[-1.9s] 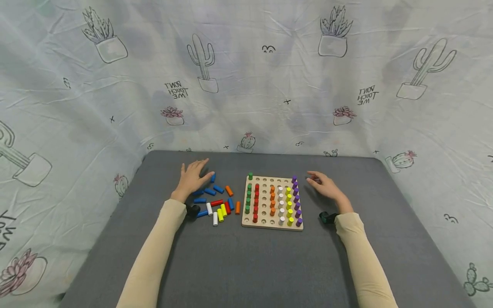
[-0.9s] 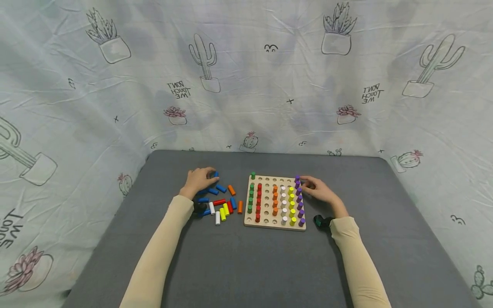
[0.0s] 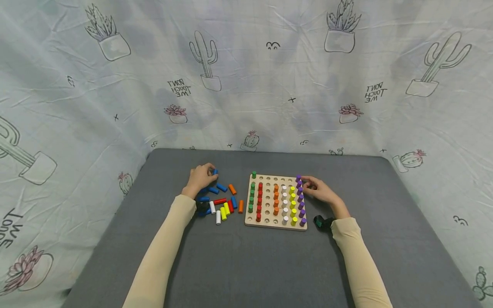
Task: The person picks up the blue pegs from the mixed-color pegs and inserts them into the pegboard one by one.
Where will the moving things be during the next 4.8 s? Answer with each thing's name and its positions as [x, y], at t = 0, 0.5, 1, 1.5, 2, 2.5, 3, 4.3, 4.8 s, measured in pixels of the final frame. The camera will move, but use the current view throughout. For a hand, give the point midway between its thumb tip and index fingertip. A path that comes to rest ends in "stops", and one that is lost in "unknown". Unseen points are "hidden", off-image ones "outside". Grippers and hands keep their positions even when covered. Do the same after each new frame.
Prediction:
blue wooden peg: [216, 172] [214, 169] [216, 165] [222, 166] [233, 169] [240, 167] [248, 167] [262, 168] [264, 170]
left hand: [213, 173] [212, 170] [214, 166] [220, 167] [232, 170] [239, 168] [248, 168] [261, 168] [263, 169]

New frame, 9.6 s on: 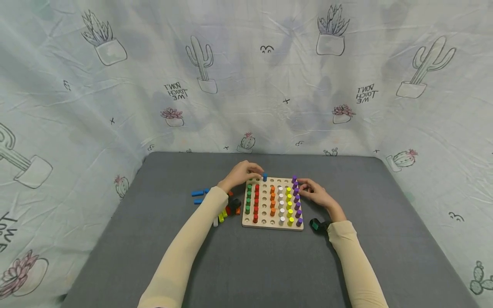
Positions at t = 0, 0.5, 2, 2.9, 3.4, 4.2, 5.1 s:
blue wooden peg: hidden hidden [220, 190] [220, 190] [220, 190] [220, 190] [227, 179]
left hand: [260, 176] [255, 175] [224, 176] [216, 186] [219, 190] [220, 192] [224, 179]

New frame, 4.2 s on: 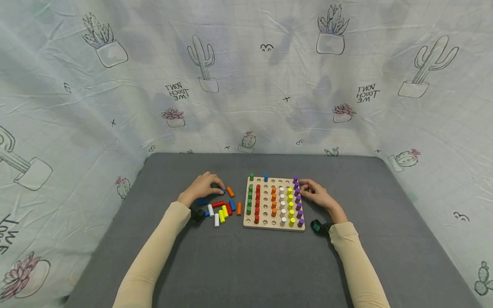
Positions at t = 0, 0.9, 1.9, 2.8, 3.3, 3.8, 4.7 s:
blue wooden peg: [221, 191] [228, 180] [243, 172] [254, 171] [258, 173] [263, 177] [265, 181]
left hand: [221, 192] [225, 180] [241, 172] [253, 173] [257, 175] [260, 177] [263, 181]

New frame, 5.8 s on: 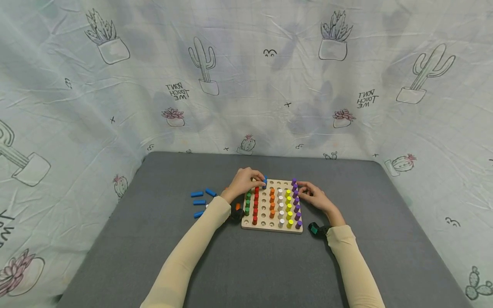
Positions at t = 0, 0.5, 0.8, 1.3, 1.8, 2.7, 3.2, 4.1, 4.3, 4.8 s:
left hand: [263, 184] [263, 185] [263, 185] [262, 184] [260, 184] [246, 184] [233, 184] [218, 192] [217, 193] [213, 196]

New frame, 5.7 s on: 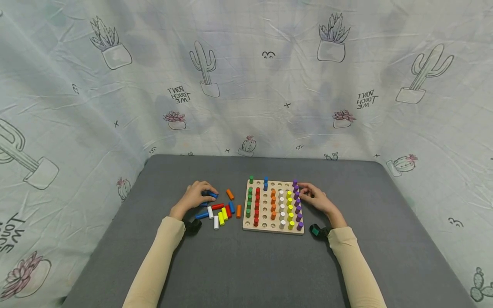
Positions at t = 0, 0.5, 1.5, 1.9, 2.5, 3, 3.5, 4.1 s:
blue wooden peg: [213, 194] [213, 193] [225, 187] [228, 184] [235, 183] [239, 184] [245, 183] [249, 182]
left hand: [213, 198] [214, 196] [224, 188] [227, 187] [232, 185] [237, 184] [243, 184] [248, 184]

